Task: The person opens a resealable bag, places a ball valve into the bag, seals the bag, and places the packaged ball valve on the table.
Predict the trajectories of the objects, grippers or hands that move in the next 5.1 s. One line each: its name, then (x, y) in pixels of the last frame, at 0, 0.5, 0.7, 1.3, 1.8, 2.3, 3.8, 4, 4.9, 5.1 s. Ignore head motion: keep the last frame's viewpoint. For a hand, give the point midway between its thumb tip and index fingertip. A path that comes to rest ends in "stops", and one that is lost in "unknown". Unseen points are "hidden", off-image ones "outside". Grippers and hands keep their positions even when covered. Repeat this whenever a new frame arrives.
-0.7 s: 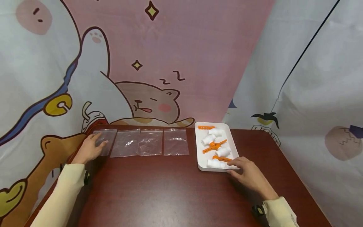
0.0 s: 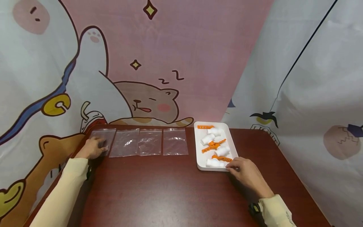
clear resealable plastic bag: (100, 141) (99, 145) (99, 147) (98, 150) (98, 151) (98, 151) (96, 151) (95, 150) (103, 146) (108, 146)
left hand: (108, 145) (108, 149) (108, 151) (108, 155) (101, 144) (95, 142) (91, 140) (91, 138) (102, 131) (107, 131)

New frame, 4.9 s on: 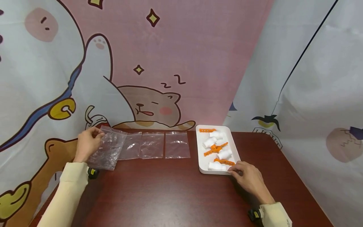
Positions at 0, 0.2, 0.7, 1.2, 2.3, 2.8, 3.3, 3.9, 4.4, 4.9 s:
clear resealable plastic bag: (107, 148) (112, 149) (123, 150) (138, 152) (169, 163) (179, 171) (183, 174) (183, 171) (189, 168) (189, 162)
left hand: (105, 134) (111, 134) (124, 136) (138, 138) (170, 149) (182, 156) (187, 159) (184, 155) (192, 161) (193, 161)
right hand: (234, 173) (234, 173) (234, 173) (234, 173) (222, 163) (205, 157) (196, 163) (198, 161) (195, 160) (194, 165)

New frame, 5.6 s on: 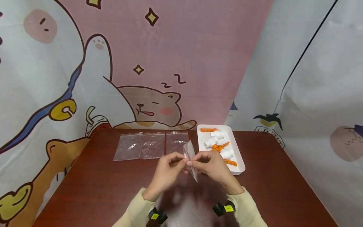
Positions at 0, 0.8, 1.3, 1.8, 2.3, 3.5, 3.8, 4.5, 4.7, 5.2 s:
clear resealable plastic bag: (191, 162) (188, 165) (187, 166) (185, 165) (184, 164) (184, 158) (185, 159) (190, 160) (190, 163) (187, 165)
left hand: (192, 161) (190, 163) (186, 165) (177, 165) (175, 161) (181, 156) (179, 160) (187, 162) (189, 168) (185, 171)
right hand: (194, 165) (192, 164) (196, 164) (208, 160) (202, 161) (203, 158) (202, 159) (203, 160) (202, 160) (209, 157)

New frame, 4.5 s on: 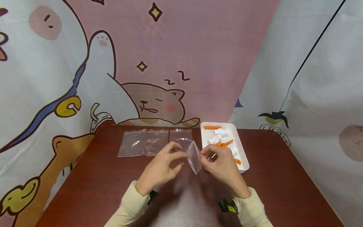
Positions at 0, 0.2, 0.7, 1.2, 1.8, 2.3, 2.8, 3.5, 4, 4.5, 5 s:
clear resealable plastic bag: (193, 158) (193, 161) (191, 163) (187, 162) (182, 158) stops
white ball valve with orange handle: (234, 163) (234, 163) (234, 163) (234, 163) (234, 163) (234, 163) (220, 162) (220, 161) (220, 160) (222, 158) (221, 153)
left hand: (190, 160) (192, 166) (188, 169) (188, 163) (181, 156) stops
right hand: (206, 158) (206, 159) (213, 155) (206, 155) (215, 146) (221, 156) (222, 162) (221, 164) (221, 163) (223, 158) (226, 154)

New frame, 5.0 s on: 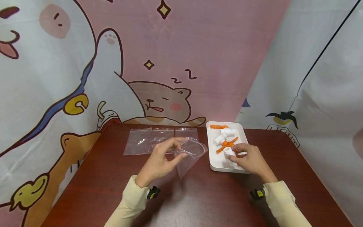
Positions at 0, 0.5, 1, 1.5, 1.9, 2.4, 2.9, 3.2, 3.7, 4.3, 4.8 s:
clear resealable plastic bag: (188, 157) (189, 157) (189, 158) (190, 159) (190, 161) (191, 164) (191, 166) (190, 166) (191, 166) stops
white ball valve with orange handle: (230, 154) (228, 149) (225, 144) (224, 142) (211, 146) (204, 151) (202, 153) (201, 154) (202, 155) (202, 158) (200, 160)
left hand: (187, 154) (188, 155) (190, 157) (191, 159) (193, 160) stops
right hand: (233, 155) (233, 147) (231, 141) (231, 138) (218, 142) (210, 149) (207, 153) (206, 153) (206, 155) (207, 159) (204, 159)

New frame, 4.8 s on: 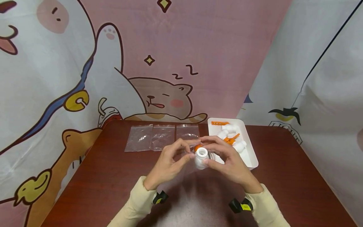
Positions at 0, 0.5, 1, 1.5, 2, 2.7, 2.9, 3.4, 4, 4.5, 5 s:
clear resealable plastic bag: (194, 165) (194, 166) (192, 172) (200, 176) (200, 175) (197, 170) (197, 169) (196, 164) stops
white ball valve with orange handle: (201, 158) (197, 163) (196, 170) (203, 174) (204, 172) (197, 170) (198, 169) (202, 164) (198, 166) stops
left hand: (196, 156) (196, 158) (197, 160) (198, 167) (200, 171) (190, 164) (190, 159) (188, 151) (191, 151) (197, 152) (196, 153)
right hand: (205, 156) (204, 157) (209, 157) (213, 157) (215, 157) (217, 164) (216, 163) (218, 157) (215, 154) (201, 158) (201, 155)

